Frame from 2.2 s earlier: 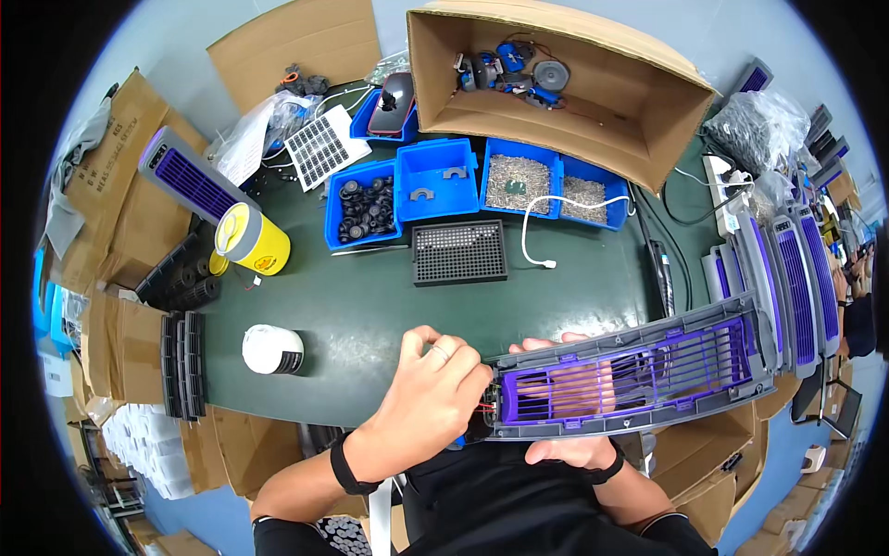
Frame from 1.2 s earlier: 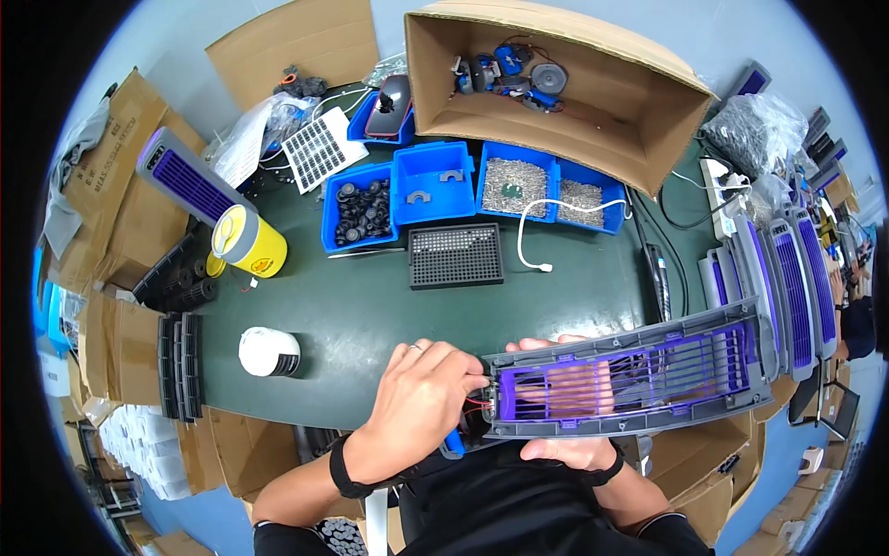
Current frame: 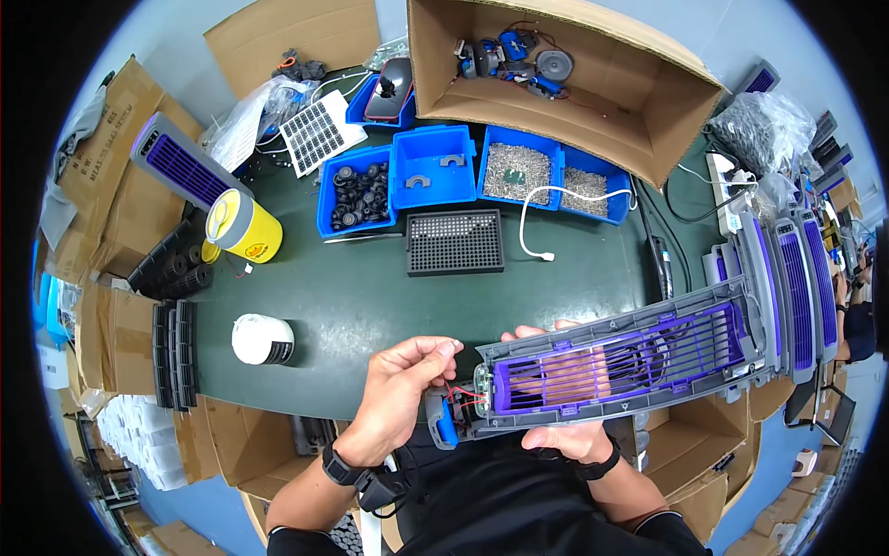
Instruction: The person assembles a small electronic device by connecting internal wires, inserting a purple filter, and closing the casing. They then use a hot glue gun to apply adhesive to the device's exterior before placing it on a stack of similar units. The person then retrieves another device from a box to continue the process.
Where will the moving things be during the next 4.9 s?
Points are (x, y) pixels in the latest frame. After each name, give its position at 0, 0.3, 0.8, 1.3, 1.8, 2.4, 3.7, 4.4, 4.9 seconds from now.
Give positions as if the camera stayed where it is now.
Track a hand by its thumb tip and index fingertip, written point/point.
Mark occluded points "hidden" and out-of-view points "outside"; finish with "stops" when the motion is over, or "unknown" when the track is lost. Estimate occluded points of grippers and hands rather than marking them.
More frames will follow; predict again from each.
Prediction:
gray fan front cover with purple grille: (621, 364) (621, 363) (620, 364) (618, 368) (622, 377) (624, 366) (620, 374) (619, 377) (610, 400)
gray vented fan rear housing: (597, 378) (597, 378) (598, 378) (596, 378) (600, 382) (602, 377) (603, 391) (599, 388) (585, 402)
left hand: (452, 353)/(458, 350) (450, 356)/(453, 352) (469, 373)/(468, 371) (464, 376)/(468, 376) (462, 376)/(470, 376) (470, 369)/(470, 363) (480, 376)/(475, 369) (492, 369)/(475, 374) (552, 440)/(578, 408)
right hand: (528, 446)/(509, 369) (526, 447)/(508, 369) (525, 460)/(555, 321) (525, 465)/(556, 324) (517, 470)/(551, 332) (522, 456)/(557, 321) (529, 438)/(566, 331) (513, 433)/(557, 332) (530, 408)/(530, 352)

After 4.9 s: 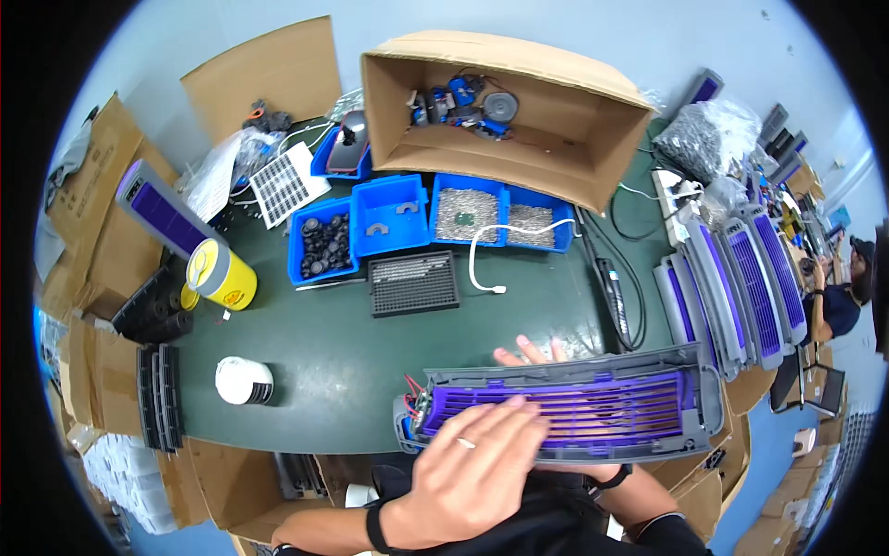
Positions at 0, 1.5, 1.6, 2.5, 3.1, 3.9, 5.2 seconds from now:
gray fan front cover with purple grille: (569, 411) (499, 380) (502, 378) (501, 356) (503, 357) (503, 356) (497, 371)
gray vented fan rear housing: (549, 417) (463, 321) stops
white charging cable: (496, 227) (530, 201) (537, 205) (597, 265) (592, 270) (595, 271) (486, 217)
left hand: (515, 452)/(533, 418) (515, 396)/(516, 367) (514, 394)/(514, 365) (514, 375)/(505, 343) (517, 371)/(506, 343) (518, 369)/(507, 343) (511, 388)/(498, 359)
right hand: (498, 429)/(491, 377) (512, 271)/(503, 263) (532, 273)/(521, 263) (614, 354)/(608, 348) (608, 349)/(615, 344) (604, 342)/(605, 337) (577, 353)/(580, 342)

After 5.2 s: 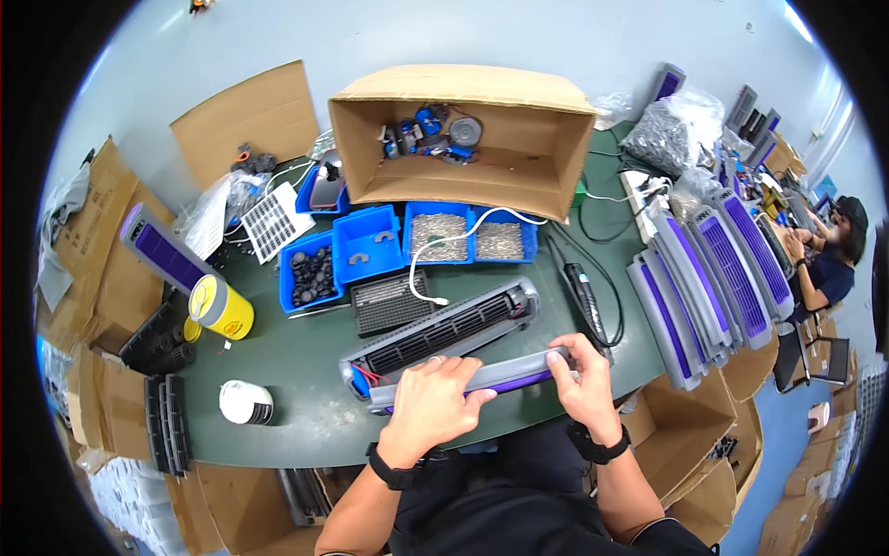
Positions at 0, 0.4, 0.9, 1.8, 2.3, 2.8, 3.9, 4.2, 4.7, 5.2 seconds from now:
gray fan front cover with purple grille: (475, 381) (475, 385) (475, 384) (476, 386) (477, 384) (488, 367) (632, 173) (646, 174) (612, 166) (433, 182)
gray vented fan rear housing: (442, 331) (442, 331) (442, 331) (442, 331) (442, 331) (441, 329) (548, 335) (556, 350) (541, 376) (434, 374)
left hand: (490, 395)/(475, 369) (492, 396)/(477, 369) (493, 395)/(477, 371) (493, 396)/(478, 373) (492, 396)/(477, 371) (478, 390)/(471, 356) (452, 304)/(427, 247) (394, 330)/(383, 292) (371, 308)/(367, 267) (401, 342)/(327, 224)
right hand: (551, 356)/(554, 346) (554, 356)/(554, 346) (553, 355)/(548, 354) (555, 355)/(550, 355) (555, 354)/(550, 355) (501, 421)/(496, 352) (662, 182)/(630, 176) (684, 181)/(638, 173) (652, 165)/(610, 161) (389, 237)/(379, 252)

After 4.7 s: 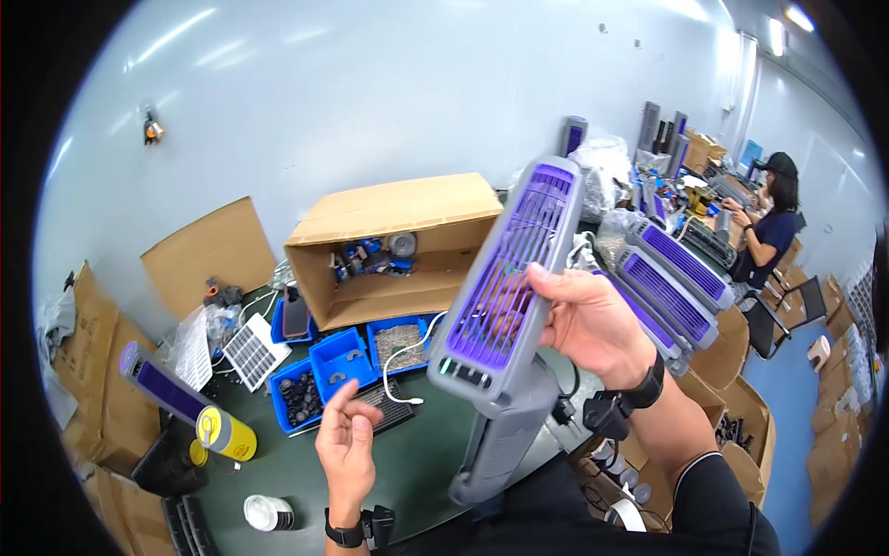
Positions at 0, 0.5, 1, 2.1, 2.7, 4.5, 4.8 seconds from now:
gray fan front cover with purple grille: (513, 278) (389, 322) (435, 376) (424, 417) (402, 438) (435, 502) (421, 472)
gray vented fan rear housing: (503, 438) (424, 455) (457, 459) (400, 458) (375, 457) (436, 487) (418, 458)
left hand: (364, 416)/(353, 384) (394, 437)/(321, 363) (408, 500)/(316, 379) (405, 486)/(298, 387) (424, 473)/(362, 403) (393, 494)/(355, 415) (318, 453)/(289, 406)
right hand: (542, 268)/(511, 274) (369, 370)/(363, 378) (441, 445)/(339, 354) (443, 479)/(382, 389) (431, 505)/(383, 397) (526, 516)/(464, 482) (546, 497)/(496, 426)

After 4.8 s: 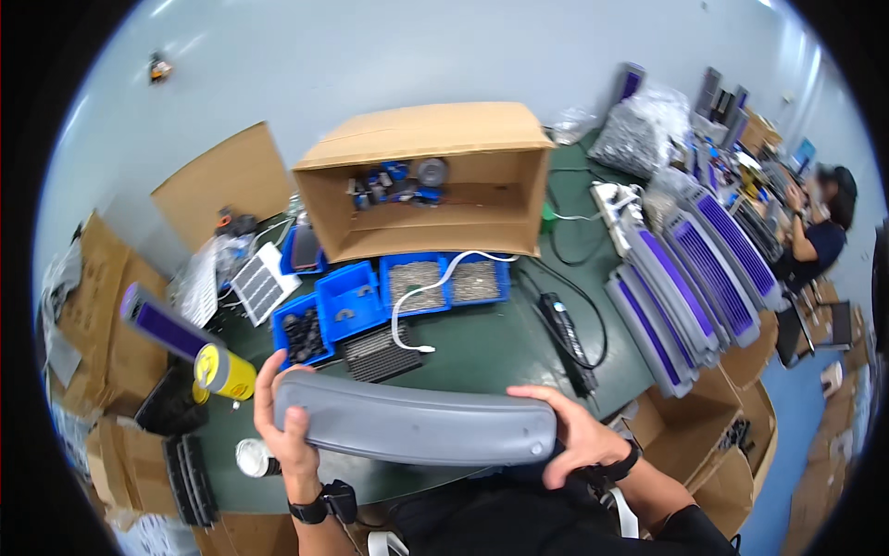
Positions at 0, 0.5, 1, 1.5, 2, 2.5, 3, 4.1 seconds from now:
gray fan front cover with purple grille: (414, 442) (431, 457) (458, 384) stops
gray vented fan rear housing: (414, 423) (432, 436) (461, 400) stops
left hand: (301, 412)/(280, 352) (339, 423)/(331, 408) (375, 389)/(375, 403) (389, 350)/(381, 349) (433, 303)/(432, 299) (420, 291)/(421, 288) (484, 424)/(492, 413) (492, 451)/(493, 444)
right hand: (547, 487)/(506, 394) (524, 456)/(513, 384) (527, 339)/(532, 321) (535, 404)/(543, 405) (514, 410)/(524, 416) (512, 410)/(522, 417) (501, 414)/(489, 407) (533, 409)/(532, 407)

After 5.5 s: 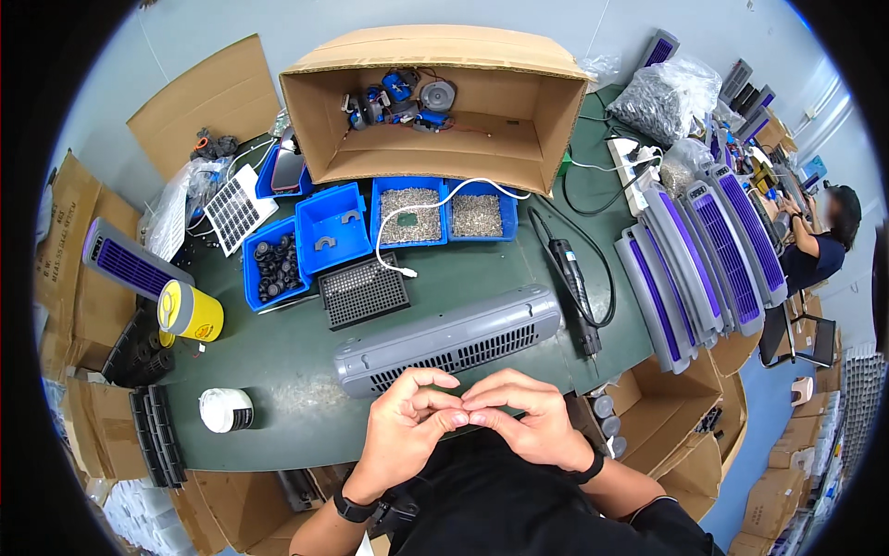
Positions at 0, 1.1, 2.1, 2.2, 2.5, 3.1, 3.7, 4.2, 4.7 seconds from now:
left hand: (464, 412)/(450, 384) (411, 410)/(417, 405) (328, 401)/(315, 384) (326, 401)/(313, 384) (333, 377)/(316, 357) (361, 338)/(354, 312) (358, 272)/(363, 275) (416, 235)/(421, 230) (429, 303)/(440, 295)
right hand: (472, 415)/(469, 406) (471, 370)/(469, 366) (392, 395)/(384, 385) (391, 393)/(383, 384) (407, 403)/(398, 396) (530, 367)/(533, 365) (523, 371)/(528, 368) (518, 372)/(526, 371) (516, 374)/(523, 371)

